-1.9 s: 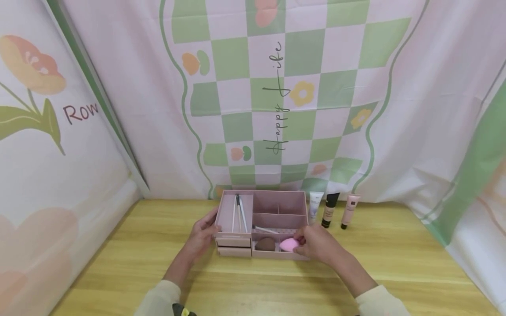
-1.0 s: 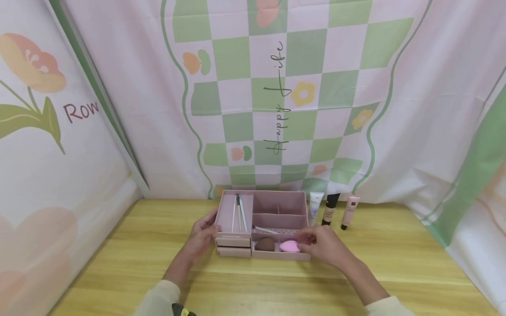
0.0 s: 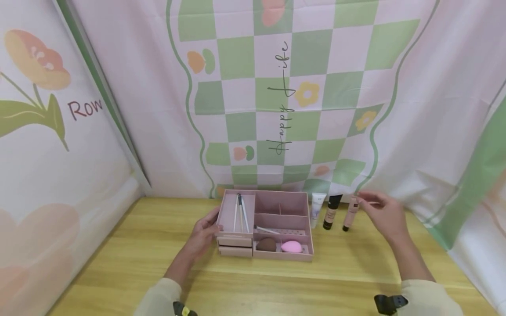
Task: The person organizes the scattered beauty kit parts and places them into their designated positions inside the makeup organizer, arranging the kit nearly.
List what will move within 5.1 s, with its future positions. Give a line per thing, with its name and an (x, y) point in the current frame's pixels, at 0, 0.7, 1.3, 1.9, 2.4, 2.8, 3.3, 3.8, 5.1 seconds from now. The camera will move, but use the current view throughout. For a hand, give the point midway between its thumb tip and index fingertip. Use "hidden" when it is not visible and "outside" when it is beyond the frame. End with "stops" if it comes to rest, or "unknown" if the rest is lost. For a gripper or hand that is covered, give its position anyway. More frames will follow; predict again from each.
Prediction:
pink cosmetic tube with black cap: (351, 213) (351, 213) (351, 213) (351, 210) (356, 196) (353, 185) (316, 181) (282, 190) (269, 204)
right hand: (369, 197) (367, 200) (362, 202) (362, 198) (366, 184) (363, 173) (324, 168) (290, 178) (277, 198)

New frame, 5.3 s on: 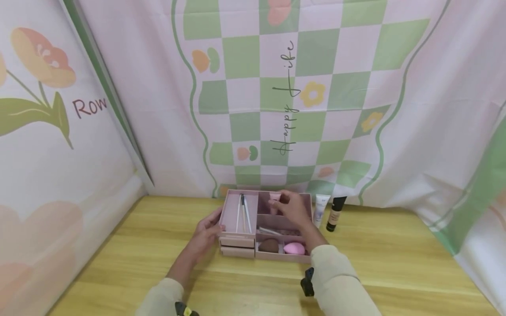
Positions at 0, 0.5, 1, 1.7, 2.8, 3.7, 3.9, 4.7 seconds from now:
right hand: (282, 199) (283, 200) (286, 199) (295, 195) (355, 189) (345, 202) stops

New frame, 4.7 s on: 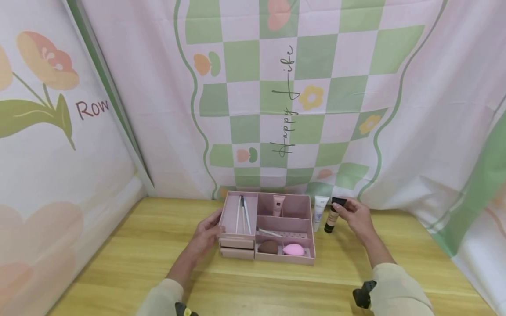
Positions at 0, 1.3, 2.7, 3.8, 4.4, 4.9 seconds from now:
black and beige foundation tube: (333, 215) (342, 196) (306, 193) (294, 202) (292, 208) (291, 208)
right hand: (345, 202) (354, 182) (316, 179) (303, 190) (301, 200) (301, 200)

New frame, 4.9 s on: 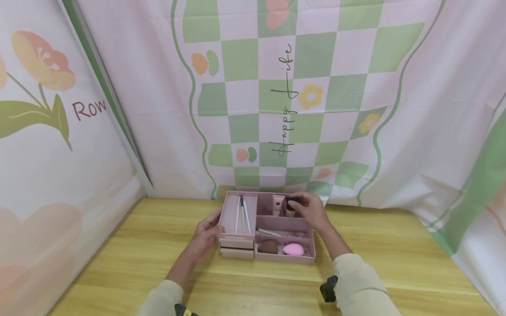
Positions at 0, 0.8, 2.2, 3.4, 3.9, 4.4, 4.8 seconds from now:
white cosmetic tube: (319, 212) (319, 212) (319, 212) (318, 212) (319, 211) (319, 205) (321, 197)
right hand: (300, 200) (303, 197) (337, 188) (329, 201) (330, 200) (332, 194) (333, 185)

